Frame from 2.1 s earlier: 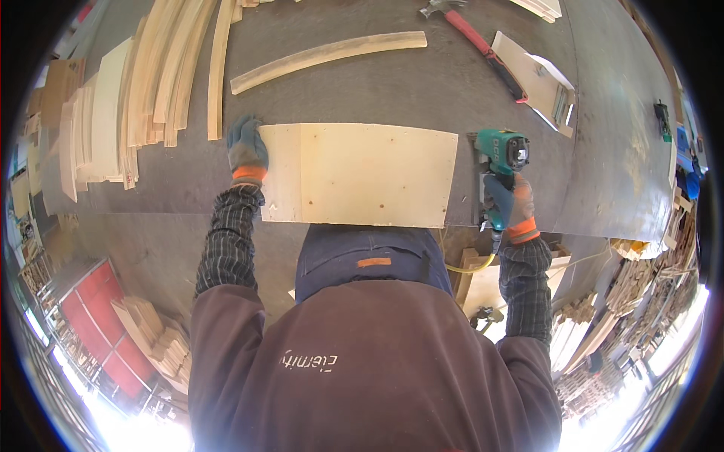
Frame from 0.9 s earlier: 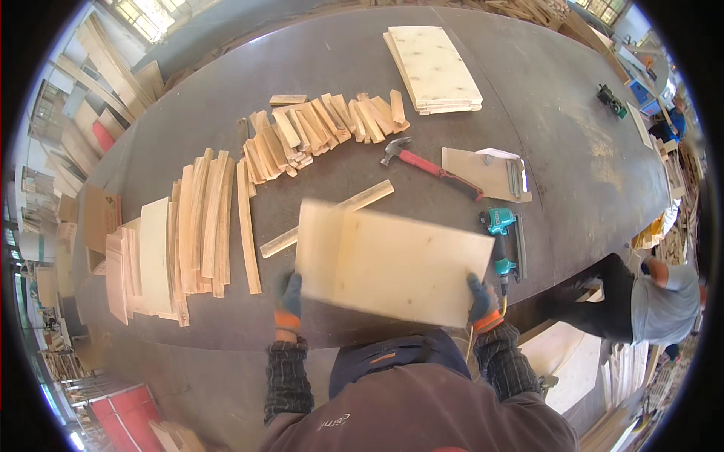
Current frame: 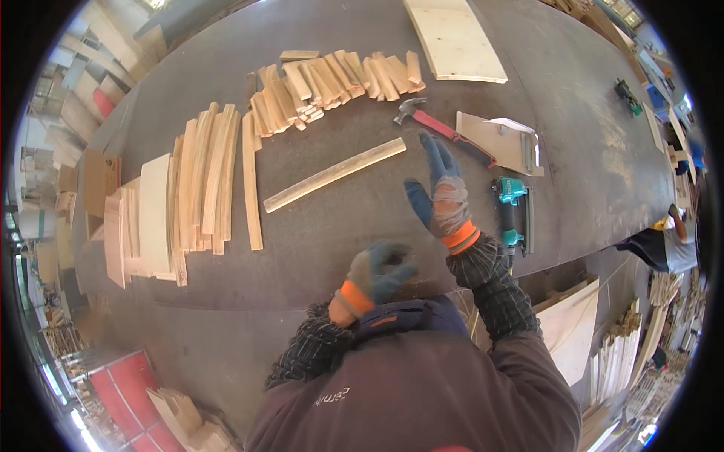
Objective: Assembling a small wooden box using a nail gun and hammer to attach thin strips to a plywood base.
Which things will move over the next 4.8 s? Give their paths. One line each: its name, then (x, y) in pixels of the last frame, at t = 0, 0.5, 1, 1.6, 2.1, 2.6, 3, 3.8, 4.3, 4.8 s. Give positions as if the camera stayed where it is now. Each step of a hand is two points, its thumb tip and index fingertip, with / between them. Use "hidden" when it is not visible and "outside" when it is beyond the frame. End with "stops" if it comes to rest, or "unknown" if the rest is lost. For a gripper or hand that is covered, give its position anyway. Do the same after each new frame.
long wooden strip with dark edge: (336, 172) (336, 172) (336, 172) (336, 172) (336, 172) (336, 172) (336, 172) (339, 185) (356, 226) (346, 229)
plain pale plywood panel: (155, 214) (155, 214) (155, 214) (155, 214) (155, 214) (155, 214) (155, 214) (155, 214) (155, 224) (144, 236)
left hand: (412, 264)/(408, 248) (446, 284)/(442, 278) (423, 221)/(419, 215) (427, 259)/(417, 254) (418, 247)/(408, 247) (397, 282)/(393, 273) (274, 234)/(258, 232) (196, 278)/(188, 281) (177, 259)/(182, 265) (166, 282)/(169, 278)
right hand: (415, 182)/(430, 134) (406, 196)/(427, 147) (409, 208)/(415, 159) (393, 246)/(393, 192) (399, 244)/(388, 213) (388, 269)/(384, 263) (414, 282)/(418, 282) (364, 177)/(354, 165) (385, 221)/(370, 207) (373, 220)/(363, 213)

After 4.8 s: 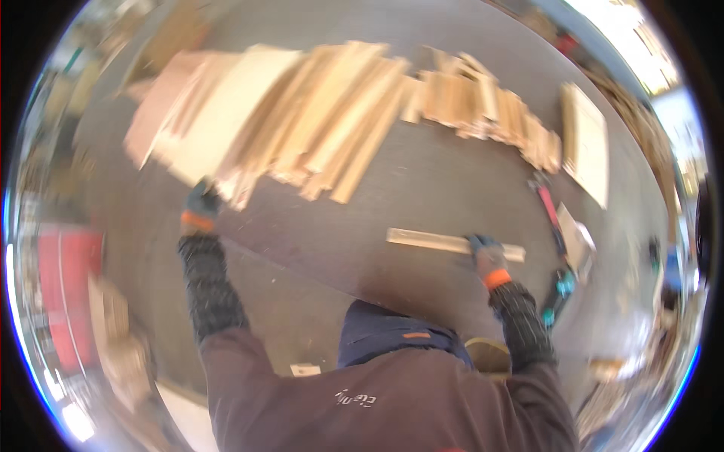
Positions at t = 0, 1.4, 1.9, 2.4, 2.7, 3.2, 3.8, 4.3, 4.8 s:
teal pneumatic nail gun: (559, 294) (559, 294) (559, 294) (559, 294) (559, 294) (559, 294) (559, 294) (556, 295) (541, 303)
long wooden strip with dark edge: (456, 244) (457, 263) hidden hidden hidden hidden hidden hidden hidden
plain pale plywood panel: (226, 111) (478, 229) (482, 231) (481, 232) (481, 230) (487, 233) (498, 234) (511, 237) (500, 235)
left hand: (211, 178)/(216, 175) (388, 251)/(386, 226) (389, 247)/(393, 231) (386, 248)/(389, 234) (385, 248)/(389, 235) (491, 277)/(497, 263) stops
right hand: (480, 250)/(474, 238) (513, 276)/(520, 262) (512, 279)/(515, 267) (515, 267)/(505, 273) (512, 269)/(507, 276) (512, 273)/(510, 275) (508, 277)/(504, 275) (545, 300)/(563, 294) (539, 312)/(535, 305)

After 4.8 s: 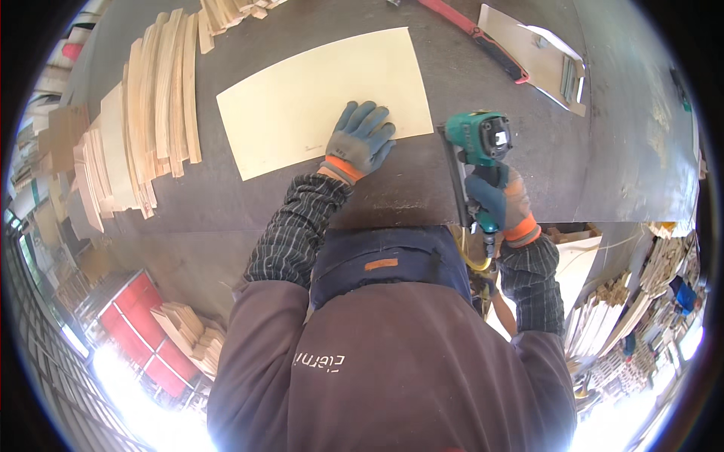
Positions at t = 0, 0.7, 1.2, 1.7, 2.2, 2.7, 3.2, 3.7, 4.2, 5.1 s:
teal pneumatic nail gun: (477, 164) (469, 162) (473, 180) (346, 174) (271, 184) (275, 180) (321, 179) (372, 171) (411, 172) (462, 172)
plain pale plywood panel: (325, 102) (328, 102) (338, 94) (319, 101) (322, 97) (322, 97) (321, 100) (323, 102) stops
left hand: (392, 141)/(392, 129) (396, 141)/(396, 128) (383, 149)/(383, 127) (261, 176)/(255, 164) (262, 176)/(256, 168) (263, 177)/(257, 169) (261, 176)/(256, 168) stops
right hand: (476, 180)/(471, 169) (462, 177)/(456, 163) (465, 195)/(461, 171) (346, 195)/(349, 186) (274, 201)/(280, 194) (277, 196)/(282, 187) (323, 194)/(324, 186) (373, 190)/(374, 183) (411, 191)/(412, 184) (460, 188)/(455, 175)

